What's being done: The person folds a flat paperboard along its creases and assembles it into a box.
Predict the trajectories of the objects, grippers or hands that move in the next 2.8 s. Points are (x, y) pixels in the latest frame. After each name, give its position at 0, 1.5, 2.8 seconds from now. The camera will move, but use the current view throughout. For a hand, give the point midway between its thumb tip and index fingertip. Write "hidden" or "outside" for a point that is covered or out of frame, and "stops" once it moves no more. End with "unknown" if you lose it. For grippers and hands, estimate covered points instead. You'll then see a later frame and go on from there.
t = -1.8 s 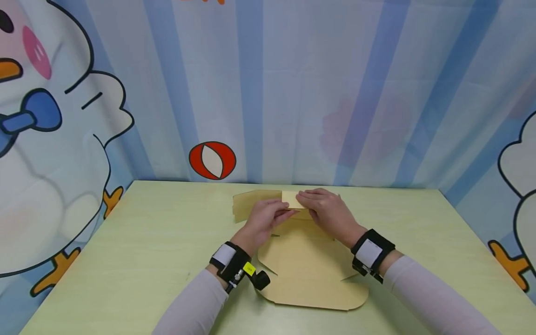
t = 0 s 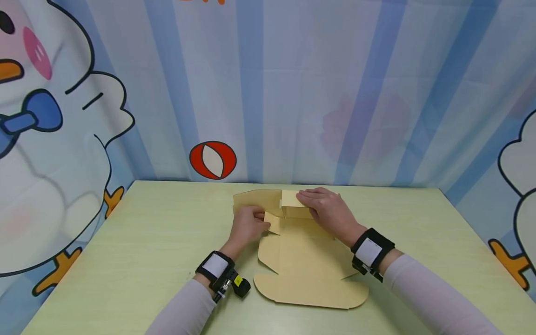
left hand: (269, 215) (287, 224) (283, 225)

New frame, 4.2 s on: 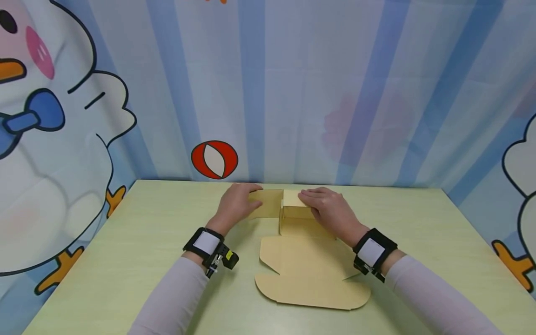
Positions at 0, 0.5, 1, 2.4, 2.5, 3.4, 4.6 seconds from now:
left hand: (263, 194) (260, 199) (259, 205) (275, 212) (276, 212) (285, 218) (289, 212)

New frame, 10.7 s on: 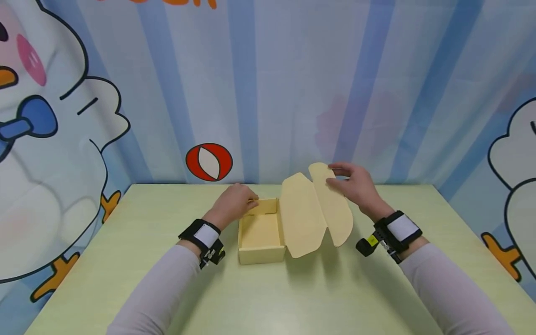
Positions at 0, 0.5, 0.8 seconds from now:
tan paperboard box: (288, 220) (286, 208) hidden
left hand: (258, 203) (247, 209) unknown

